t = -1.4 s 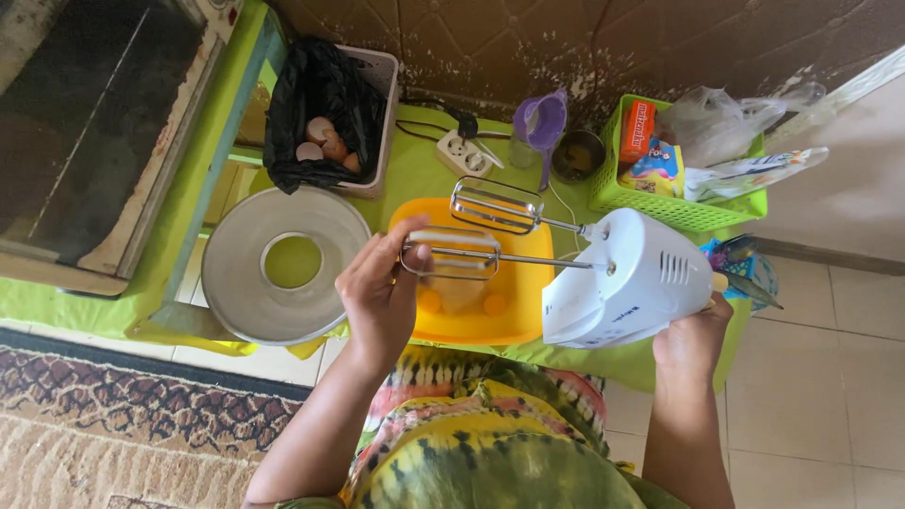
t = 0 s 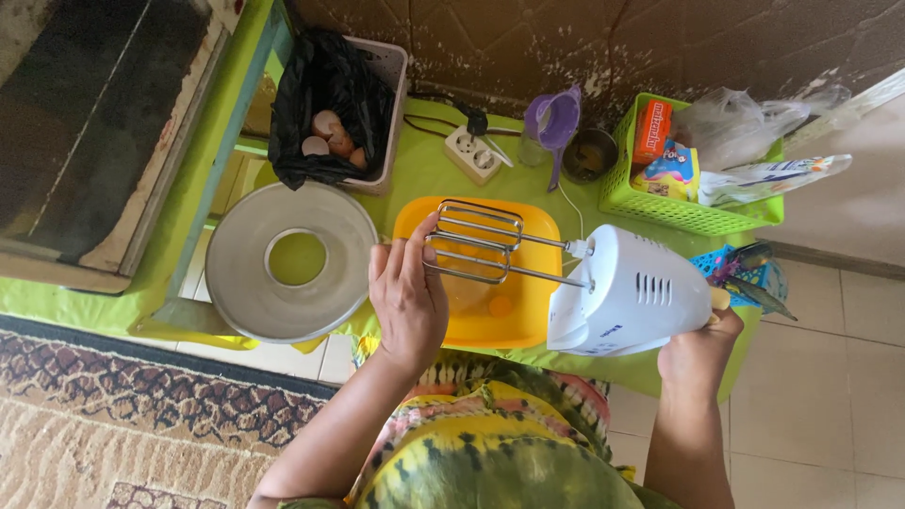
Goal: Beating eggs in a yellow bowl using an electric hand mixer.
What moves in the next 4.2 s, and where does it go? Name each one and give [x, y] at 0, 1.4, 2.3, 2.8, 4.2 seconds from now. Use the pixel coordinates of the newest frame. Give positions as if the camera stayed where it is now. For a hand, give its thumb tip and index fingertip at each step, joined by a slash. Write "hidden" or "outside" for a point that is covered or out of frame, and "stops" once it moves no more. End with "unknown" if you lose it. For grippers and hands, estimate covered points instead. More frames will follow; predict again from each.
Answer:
white electric hand mixer: [633, 293] [558, 257] [519, 258] [506, 254] [574, 270]
left hand: [428, 251]/[438, 212] [414, 242]/[412, 226] stops
right hand: [662, 299]/[681, 283] [554, 244]/[571, 215] [513, 229]/[527, 212] [500, 228]/[516, 213] [579, 271]/[608, 260]

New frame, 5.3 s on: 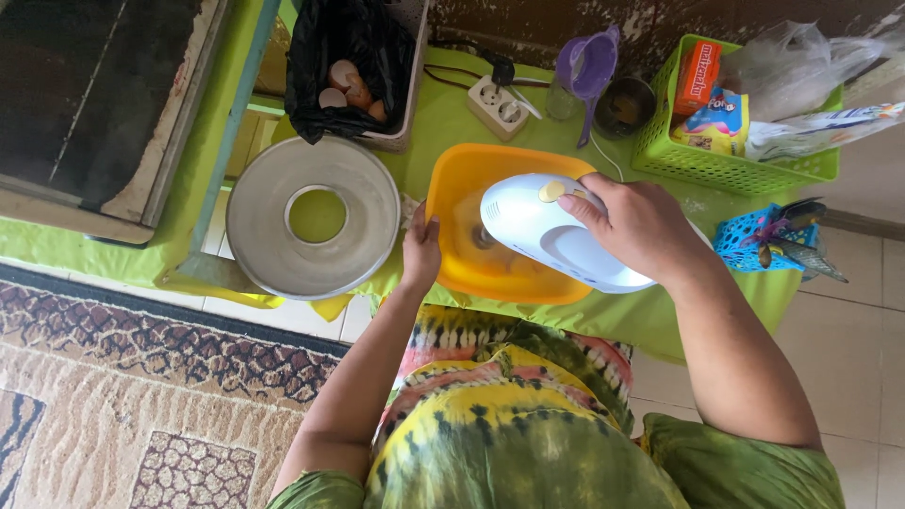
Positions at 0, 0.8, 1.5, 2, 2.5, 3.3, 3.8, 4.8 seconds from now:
white electric hand mixer: [563, 230] [564, 232] [619, 255] [632, 254] [627, 248] [575, 232] [548, 219] [610, 242]
right hand: [566, 200]/[577, 198] [567, 194]/[576, 204] [633, 214]/[644, 225] [652, 209]/[666, 220] [649, 202]/[667, 216] [569, 241]/[593, 183] [535, 233]/[553, 172] [598, 255]/[616, 194]

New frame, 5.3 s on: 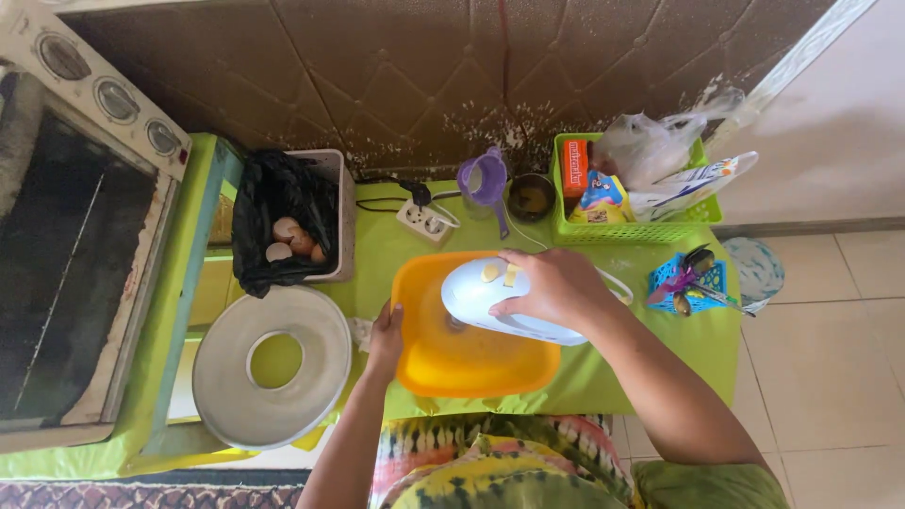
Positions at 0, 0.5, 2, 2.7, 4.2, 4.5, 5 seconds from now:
white electric hand mixer: [509, 297] [495, 308] [482, 307] [549, 323] [488, 299] [479, 301] [485, 310]
right hand: [498, 315]/[501, 259] [491, 327]/[490, 268] [479, 329]/[474, 269] [552, 344]/[545, 282] [478, 314]/[491, 256] [470, 317]/[480, 259] [479, 334]/[482, 271]

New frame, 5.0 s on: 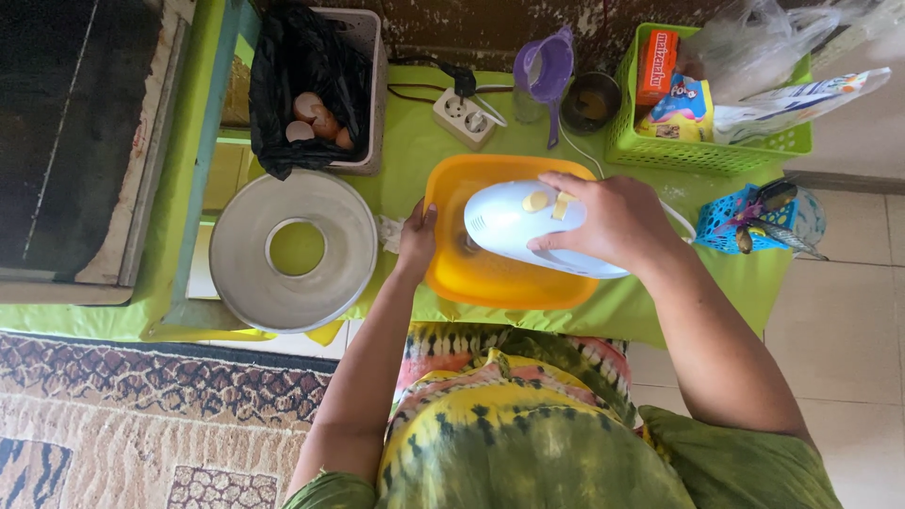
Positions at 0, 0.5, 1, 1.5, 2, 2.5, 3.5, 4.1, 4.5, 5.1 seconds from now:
white electric hand mixer: [544, 226] [577, 254] [628, 254] [625, 255] [609, 257] [572, 253] [608, 255] [575, 225] [546, 232] [624, 255]
right hand: [537, 251]/[546, 182] [579, 283]/[577, 212] [627, 278]/[636, 205] [626, 280]/[633, 207] [609, 283]/[613, 211] [569, 280]/[572, 210] [606, 278]/[618, 206] [568, 240]/[590, 177] [547, 256]/[556, 187] [617, 273]/[636, 202]

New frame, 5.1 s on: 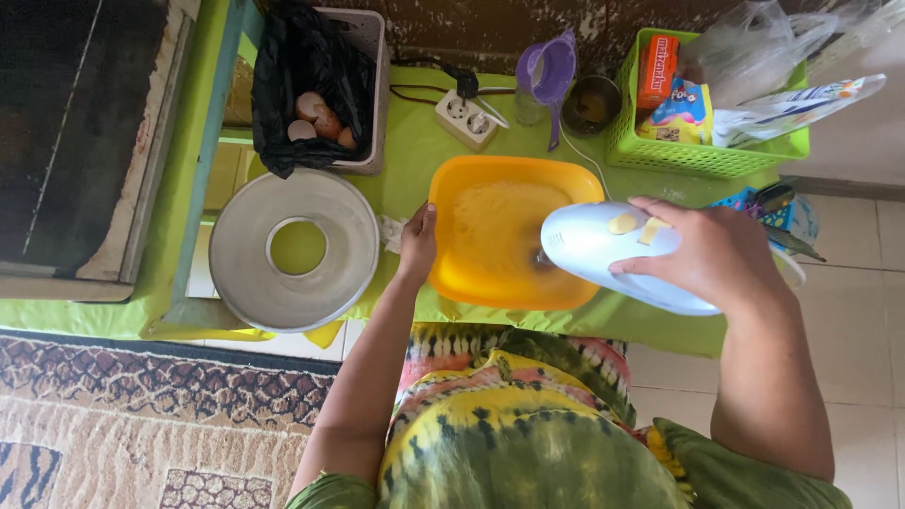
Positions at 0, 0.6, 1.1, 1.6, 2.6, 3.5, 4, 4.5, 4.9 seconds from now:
white electric hand mixer: [625, 254] [549, 224] [583, 225] [620, 263] [599, 260] [551, 254] [595, 261] [620, 265] [571, 260]
right hand: [618, 273]/[638, 203] [544, 240]/[560, 177] [576, 238]/[603, 179] [616, 281]/[634, 213] [601, 284]/[604, 216] [554, 278]/[556, 210] [598, 291]/[602, 220] [617, 289]/[628, 218] [574, 289]/[572, 219]

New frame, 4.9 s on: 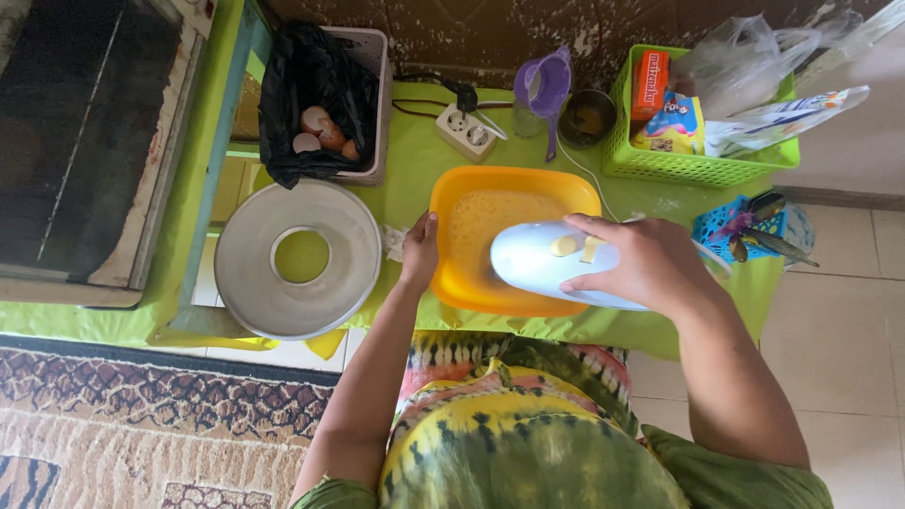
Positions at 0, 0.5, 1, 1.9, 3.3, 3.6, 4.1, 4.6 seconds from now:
white electric hand mixer: [570, 263] [545, 232] [602, 228] [611, 275] [555, 229] [584, 229] [628, 262] [620, 271]
right hand: [573, 292]/[571, 223] [543, 252]/[554, 188] [590, 238]/[617, 181] [610, 296]/[621, 229] [549, 239]/[567, 182] [577, 239]/[601, 181] [622, 274]/[642, 211] [615, 290]/[630, 225]

